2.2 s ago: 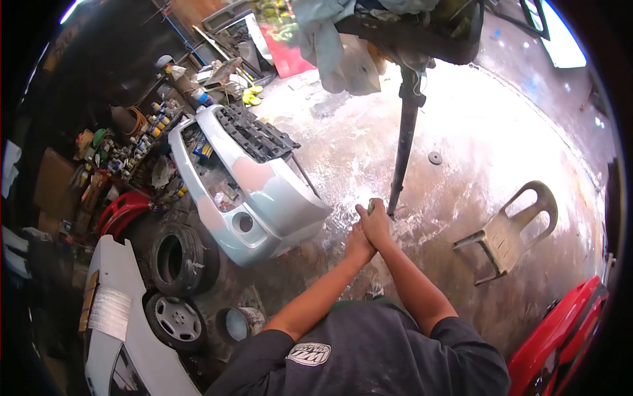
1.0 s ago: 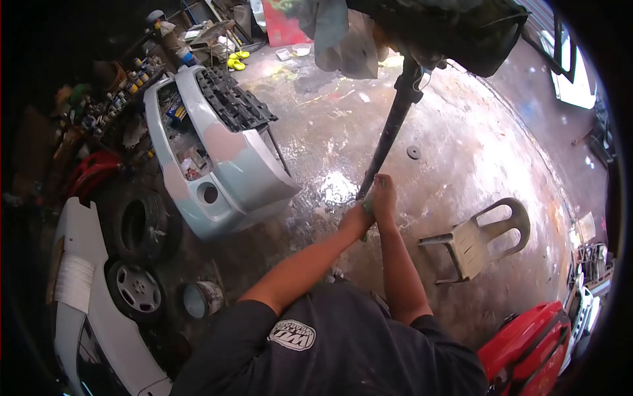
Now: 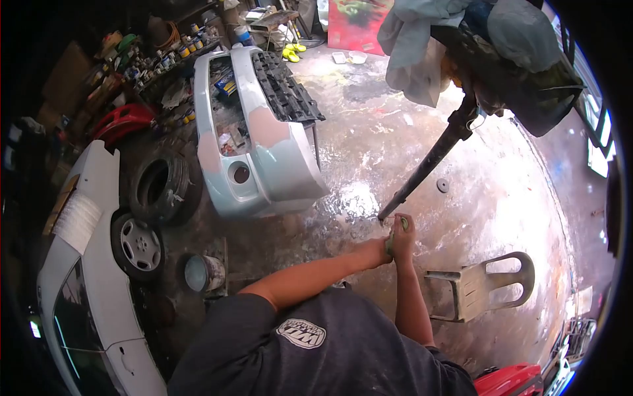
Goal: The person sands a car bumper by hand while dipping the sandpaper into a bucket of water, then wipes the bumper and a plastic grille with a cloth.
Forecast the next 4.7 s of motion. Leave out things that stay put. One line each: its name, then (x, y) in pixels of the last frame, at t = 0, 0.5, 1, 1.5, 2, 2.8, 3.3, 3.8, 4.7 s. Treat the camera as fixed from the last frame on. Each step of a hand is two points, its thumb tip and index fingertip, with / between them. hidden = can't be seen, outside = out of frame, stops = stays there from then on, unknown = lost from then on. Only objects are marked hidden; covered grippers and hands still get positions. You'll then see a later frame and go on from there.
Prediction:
green cloth: (390, 245) (405, 261) (376, 193) (289, 108) (290, 101) (253, 63) (266, 86) (279, 106) (289, 109)
left hand: (393, 257)/(387, 246) (343, 245)/(338, 236) (335, 196)/(340, 200) (286, 105)/(295, 105) (279, 84)/(282, 79) (293, 192)/(294, 200) (288, 187)/(289, 194) (298, 216)/(300, 219) (286, 146)/(287, 151)
right hand: (397, 218)/(395, 216) (418, 260)/(422, 257) (395, 187)/(392, 191) (323, 108)/(325, 112) (294, 107)/(286, 115) (248, 61)/(249, 61) (256, 96)/(262, 91) (276, 119)/(277, 115) (292, 115)/(288, 116)

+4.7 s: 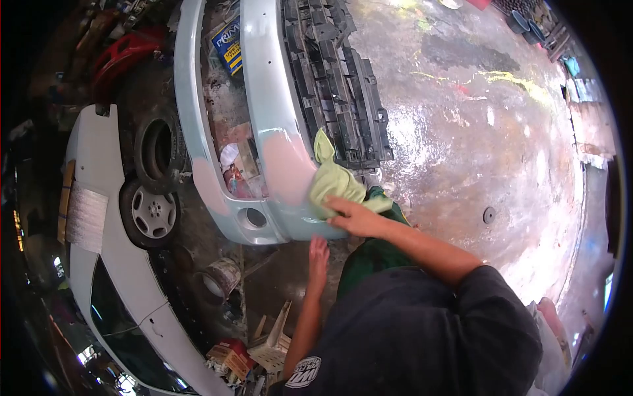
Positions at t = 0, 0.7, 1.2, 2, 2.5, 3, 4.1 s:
green cloth: (334, 183) (323, 197) (331, 201) (355, 203) (362, 207) (354, 228) (355, 246)
left hand: (317, 248)/(319, 239) (333, 215)/(331, 211) (341, 220)/(339, 219) (362, 222)/(355, 221) (360, 232)/(353, 231) (356, 244)/(350, 243) (353, 265)/(346, 261)
right hand: (335, 212)/(329, 203) (310, 160)/(312, 151) (320, 182)/(319, 162) (358, 180)/(350, 170) (374, 186)/(371, 176) (358, 213)/(361, 198) (346, 201)/(353, 208)

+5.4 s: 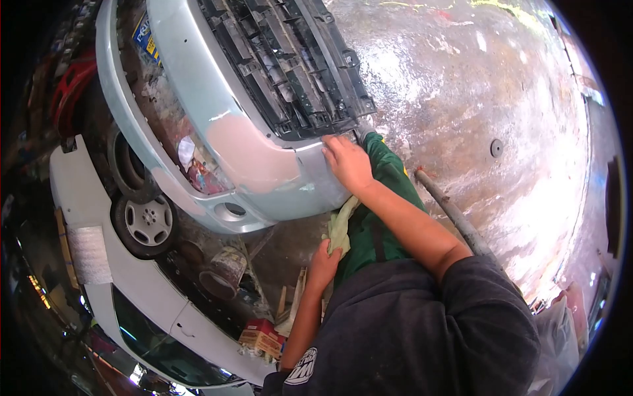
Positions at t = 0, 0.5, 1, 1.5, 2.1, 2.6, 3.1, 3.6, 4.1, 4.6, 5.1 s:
green cloth: (340, 228) (339, 228) (325, 239) (329, 237) (361, 163) (355, 154) (362, 157) (370, 160) (377, 164) (224, 229) (235, 218)
silver car bumper with black grille: (192, 69) (204, 84) (207, 83) (193, 60) (193, 60) (206, 67) (191, 67) (193, 69) (225, 60) (231, 56) (238, 57)
blue and yellow thinner can: (145, 38) (145, 38) (145, 38) (145, 38) (145, 38) (145, 38) (158, 38) (152, 44) (165, 37) stops
left hand: (339, 248)/(331, 242) (340, 248)/(331, 239) (328, 255)/(323, 246) (329, 249)/(331, 247) (381, 171)/(378, 173) (337, 186)/(334, 166) (344, 214)/(335, 207) (343, 213)/(335, 203) (355, 209)/(365, 213) (217, 197)/(231, 211) (231, 189)/(244, 201)
right hand: (326, 150)/(330, 144) (325, 137)/(320, 134) (316, 143)/(313, 140) (365, 150)/(367, 144) (326, 3)/(328, 4) outside (131, 34)/(137, 29) (127, 39)/(128, 35) (137, 31)/(149, 28) stops

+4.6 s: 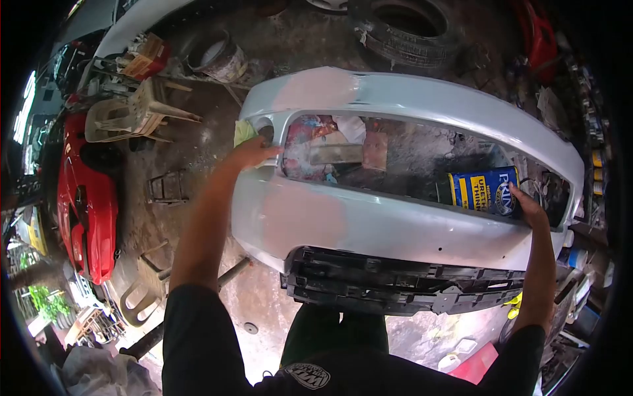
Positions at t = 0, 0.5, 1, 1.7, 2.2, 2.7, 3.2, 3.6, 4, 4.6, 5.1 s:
green cloth: (244, 136) (252, 149) (257, 147) (228, 145) (201, 162) (262, 136) (267, 120) (266, 105) (276, 109) (253, 106) (226, 134)
silver car bumper with black grille: (405, 228) (402, 226) (400, 234) (376, 249) (371, 276) (391, 230) (423, 229) (466, 239) (483, 234) (467, 230) (443, 215)
blue and yellow thinner can: (484, 191) (482, 193) (482, 194) (481, 199) (351, 190) (335, 159) (316, 152) stops
left hand: (280, 151)/(262, 144) (281, 166)/(267, 158) (284, 161)/(269, 160) (264, 170)/(250, 170) (254, 198)/(233, 194) (315, 145)/(298, 134) (323, 141)/(286, 134) (311, 135)/(287, 129) (316, 138)/(288, 127) (294, 131)/(273, 129) (281, 145)/(254, 145)
right hand: (511, 183)/(501, 188) (514, 183)/(504, 185) (514, 183)/(504, 186) (522, 178)/(509, 179) (389, 153)/(387, 150) (371, 157)/(374, 161) (496, 233)/(506, 219) (530, 293)/(526, 290) (539, 275)/(539, 273) (539, 212)/(537, 215) (527, 179)/(530, 188)

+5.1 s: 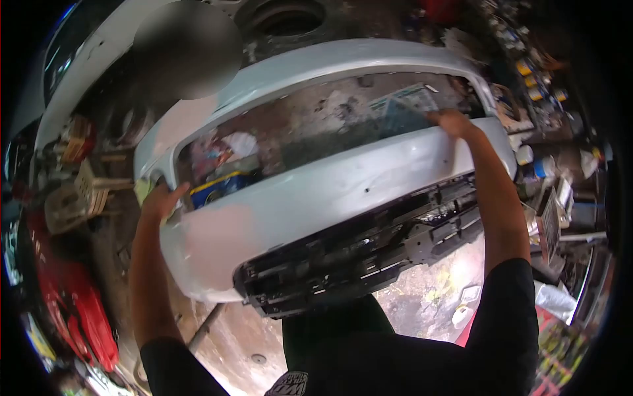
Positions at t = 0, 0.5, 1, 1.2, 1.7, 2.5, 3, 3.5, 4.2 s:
green cloth: (144, 191) (145, 225) (134, 343) (157, 388) (229, 355) (257, 319) (220, 339) (206, 300) (200, 306)
silver car bumper with black grille: (351, 186) (328, 188) (316, 188) (316, 188) (316, 188) (330, 188) (318, 185) (291, 187) (276, 194)
left hand: (185, 185)/(170, 192) (154, 226)/(143, 223) (109, 357)/(111, 346) outside/(134, 393) (210, 356)/(209, 346) (250, 310)/(244, 298) (223, 340)/(209, 328) (219, 310)/(211, 304) (202, 304)/(198, 298)
right hand: (427, 115)/(439, 122) (425, 114)/(429, 112) (314, 284)/(306, 264) (239, 352)/(226, 336) (238, 359)/(239, 352) (299, 328)/(292, 327) (302, 319)/(291, 319) (302, 325)/(287, 321) (301, 318)/(287, 314)

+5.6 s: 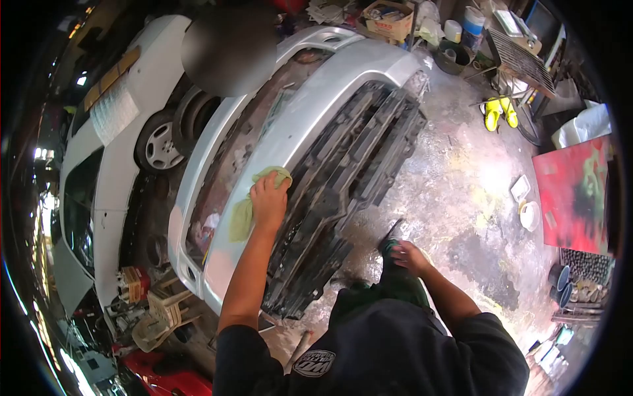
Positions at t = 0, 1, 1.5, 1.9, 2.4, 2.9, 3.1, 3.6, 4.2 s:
green cloth: (255, 200) (332, 91) (354, 59) (315, 78) (240, 192) (345, 57) (377, 52) (360, 61) (437, 32)
left hand: (284, 193)/(288, 180) (360, 94)/(365, 86) (384, 61)/(385, 54) (330, 83)/(316, 74) (242, 159)/(234, 169) (367, 43)/(352, 38) (396, 47)/(386, 37) (376, 57)/(362, 50) (447, 27)/(436, 22)
right hand: (401, 242)/(397, 243) (487, 260)/(480, 262) (507, 181)/(500, 187) (490, 145)/(486, 149) (490, 126)/(488, 126) (493, 104)/(492, 106) (490, 79)/(490, 81) (463, 58)/(460, 59) (430, 36)/(424, 44)

